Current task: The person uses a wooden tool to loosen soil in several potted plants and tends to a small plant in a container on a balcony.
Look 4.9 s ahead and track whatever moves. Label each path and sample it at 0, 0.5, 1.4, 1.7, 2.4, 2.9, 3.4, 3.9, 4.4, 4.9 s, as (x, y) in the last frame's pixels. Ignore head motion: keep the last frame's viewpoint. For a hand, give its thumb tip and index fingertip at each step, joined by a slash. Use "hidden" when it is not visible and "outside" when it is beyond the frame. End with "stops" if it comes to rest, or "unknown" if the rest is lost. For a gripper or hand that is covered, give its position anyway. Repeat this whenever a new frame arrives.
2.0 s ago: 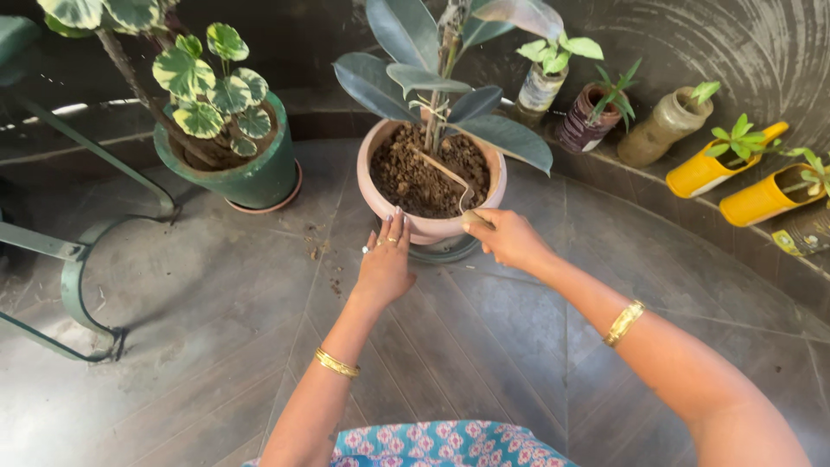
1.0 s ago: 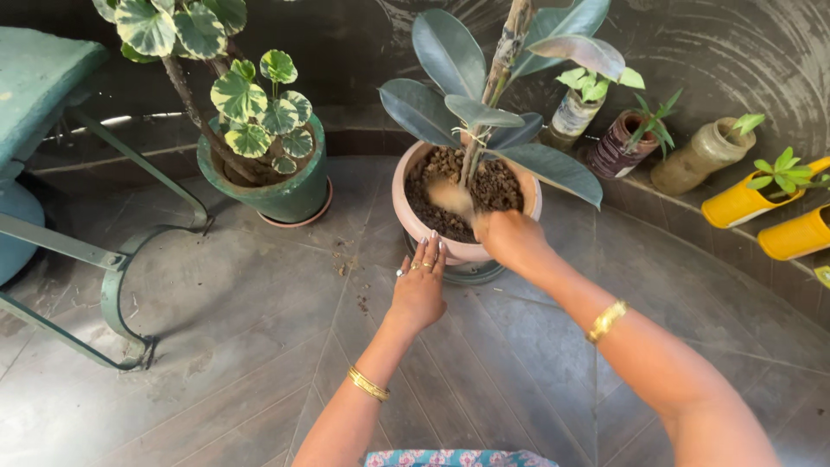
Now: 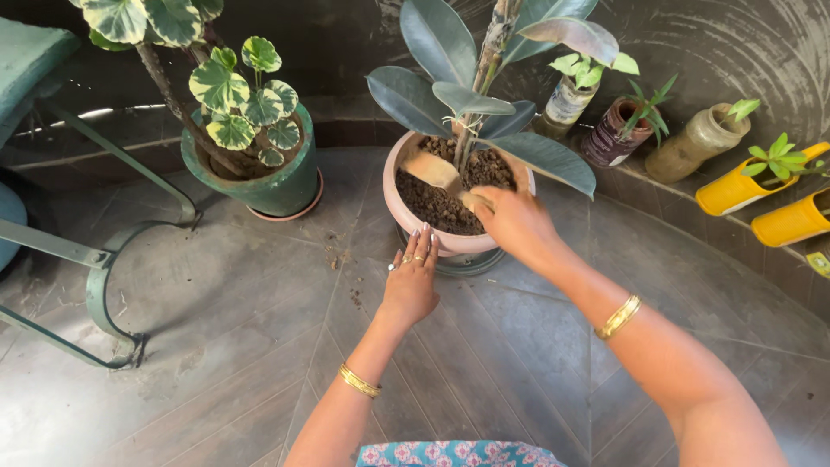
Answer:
wooden-handled garden trowel: (449, 183) (459, 193) (498, 225) (512, 219) (527, 187) (511, 194) (524, 190) (508, 197) (531, 193) (520, 210)
right hand: (474, 205)/(476, 196) (487, 220)/(481, 206) (520, 236)/(516, 232) (529, 239)/(530, 230) (544, 216)/(546, 211) (516, 228)/(515, 217) (528, 207)/(526, 189) (518, 229)/(511, 205) (535, 216)/(539, 212) (528, 252)/(529, 232)

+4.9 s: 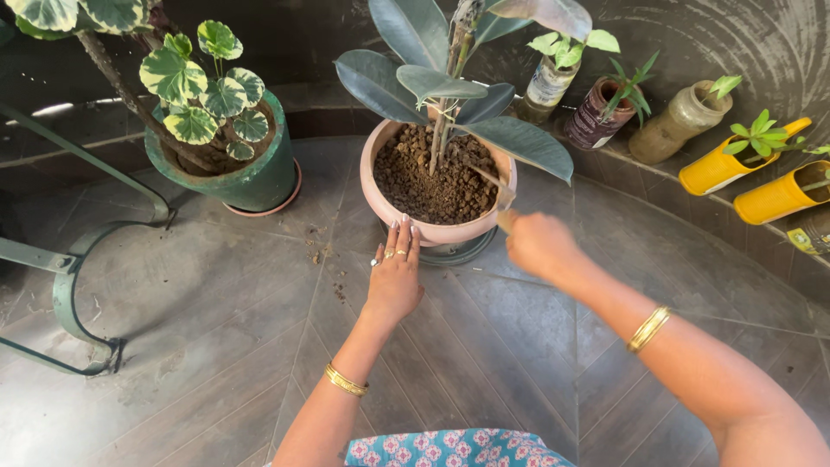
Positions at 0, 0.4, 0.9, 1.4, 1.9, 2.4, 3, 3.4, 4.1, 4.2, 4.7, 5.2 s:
wooden-handled garden trowel: (503, 195) (500, 206) (498, 210) (458, 207) (421, 150) (444, 179) (489, 209) (490, 211) (423, 176) (421, 182) (497, 221) (500, 235)
right hand: (512, 237)/(513, 216) (508, 249)/(508, 232) (511, 250)/(510, 223) (472, 252)/(469, 232) (414, 193)/(424, 170) (471, 229)/(461, 211) (520, 252)/(516, 227) (522, 253)/(507, 228) (447, 215)/(440, 199) (451, 227)/(437, 206) (521, 268)/(515, 238) (531, 273)/(522, 241)

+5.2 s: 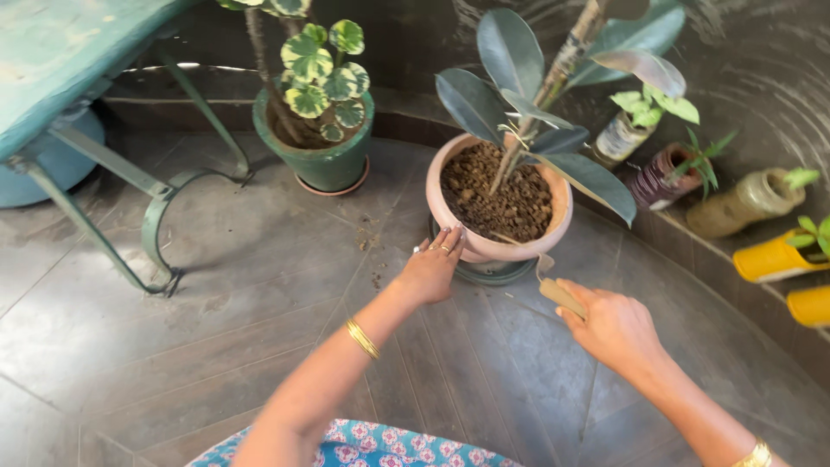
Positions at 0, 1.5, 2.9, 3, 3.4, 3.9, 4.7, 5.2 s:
wooden-handled garden trowel: (542, 267) (351, 138) (366, 126) (362, 118) (374, 131) (376, 136) (353, 144) (348, 168)
left hand: (443, 282)/(460, 233) (303, 188)/(304, 146) (308, 179)/(310, 143) (309, 179)/(310, 144) (309, 181)/(308, 142) (308, 182)/(309, 143) (306, 184)/(311, 149) (351, 188)/(367, 206)
right hand: (561, 311)/(561, 279) (365, 166)/(369, 167) (383, 140)/(388, 142) (382, 136)/(384, 140) (384, 158)/(384, 151) (393, 156)/(395, 151) (356, 171)/(365, 165) (343, 187)/(341, 188)

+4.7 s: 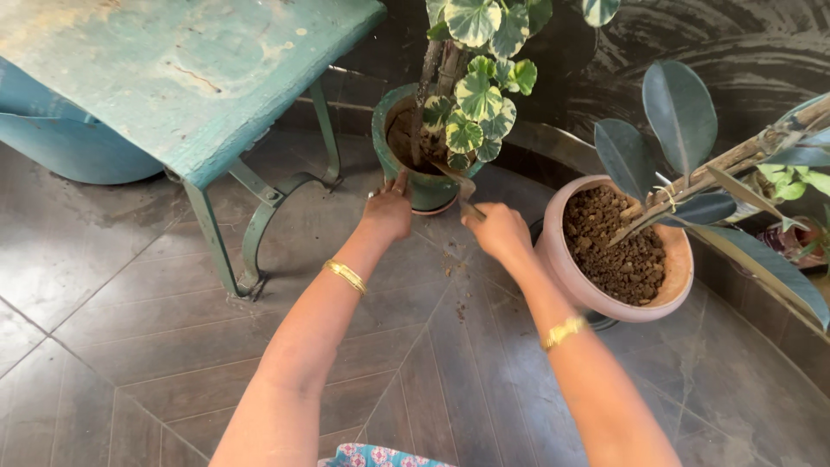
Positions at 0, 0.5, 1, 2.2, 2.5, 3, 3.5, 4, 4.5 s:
wooden-handled garden trowel: (464, 189) (453, 212) (401, 218) (390, 123) (379, 120) (367, 120) (370, 132) hidden hidden
left hand: (397, 217)/(406, 180) (446, 230)/(456, 251) (399, 246)/(393, 246) (397, 147)/(397, 152) (380, 147)/(382, 150) (371, 148)/(373, 153) (379, 156)/(381, 160) (361, 155)/(363, 156) (358, 199)/(359, 196)
right hand: (465, 219)/(471, 212) (453, 237)/(445, 234) (443, 268)/(437, 254) (435, 218)/(427, 176) stops

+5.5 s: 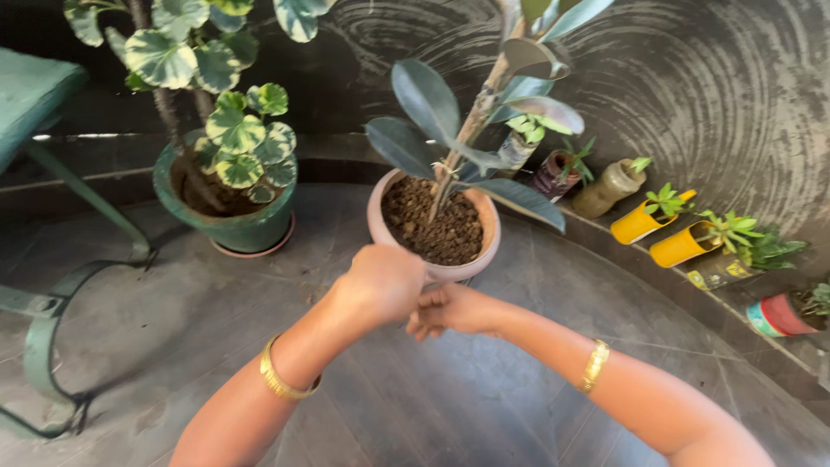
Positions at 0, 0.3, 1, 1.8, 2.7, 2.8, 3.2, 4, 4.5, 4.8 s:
wooden-handled garden trowel: (425, 280) (463, 304) (550, 322) (517, 313) (544, 323) (552, 324) (602, 307) (655, 312) (649, 313) (637, 325)
small maroon jar with spiky plant: (556, 175) (556, 175) (556, 175) (574, 178) (564, 328) (568, 330) (569, 308) (569, 308) (583, 304) (574, 306)
left hand: (411, 300)/(404, 290) (445, 334)/(444, 303) (541, 349)/(531, 308) (513, 347)/(498, 311) (538, 359)/(519, 324) (545, 362)/(524, 328) (594, 352)/(577, 315) (589, 355)/(596, 332) (568, 314)/(569, 307) (552, 309)/(559, 301)
right hand: (414, 320)/(409, 324) (463, 348)/(441, 335) (547, 302)/(538, 300) (566, 178)/(556, 184) (551, 318)/(536, 319) (552, 319)/(538, 315) (593, 313)/(595, 328) (639, 322)/(632, 319) (652, 350)/(649, 336) (666, 355)/(657, 347)

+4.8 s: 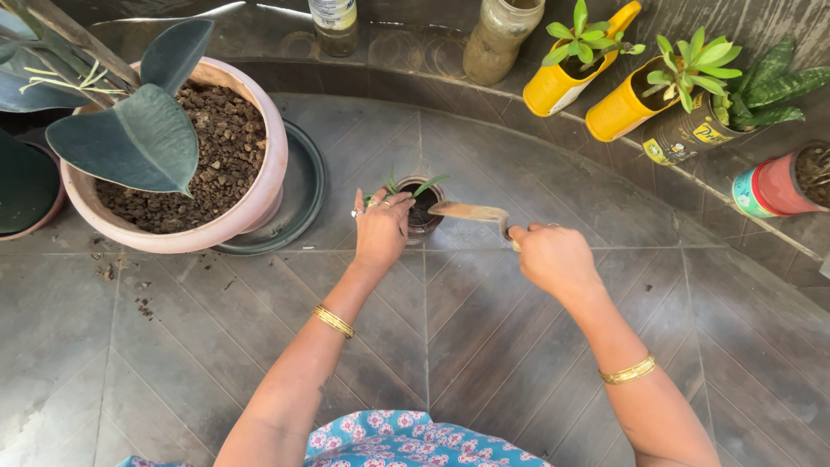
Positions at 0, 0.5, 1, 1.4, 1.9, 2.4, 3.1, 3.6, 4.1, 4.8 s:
wooden-handled garden trowel: (494, 217) (454, 220) (453, 195) (453, 200) (450, 205) (449, 205) (453, 210) (474, 201) (493, 182) (449, 200)
left hand: (404, 214)/(413, 202) (403, 217)/(412, 201) (402, 222)/(409, 200) (403, 224)/(411, 201) (406, 223)/(414, 200) (406, 223)/(413, 200) (406, 221)/(414, 195) (405, 223)/(372, 173) (427, 233)/(402, 188) (450, 262)/(464, 235)
right hand: (525, 247)/(517, 239) (492, 247)/(484, 222) (476, 167)/(477, 180) (471, 175)/(476, 191) (464, 188)/(469, 202) (457, 181)/(464, 197) (466, 187)/(472, 200) (525, 181)/(526, 194) (577, 181)/(578, 203) (478, 188)/(483, 201)

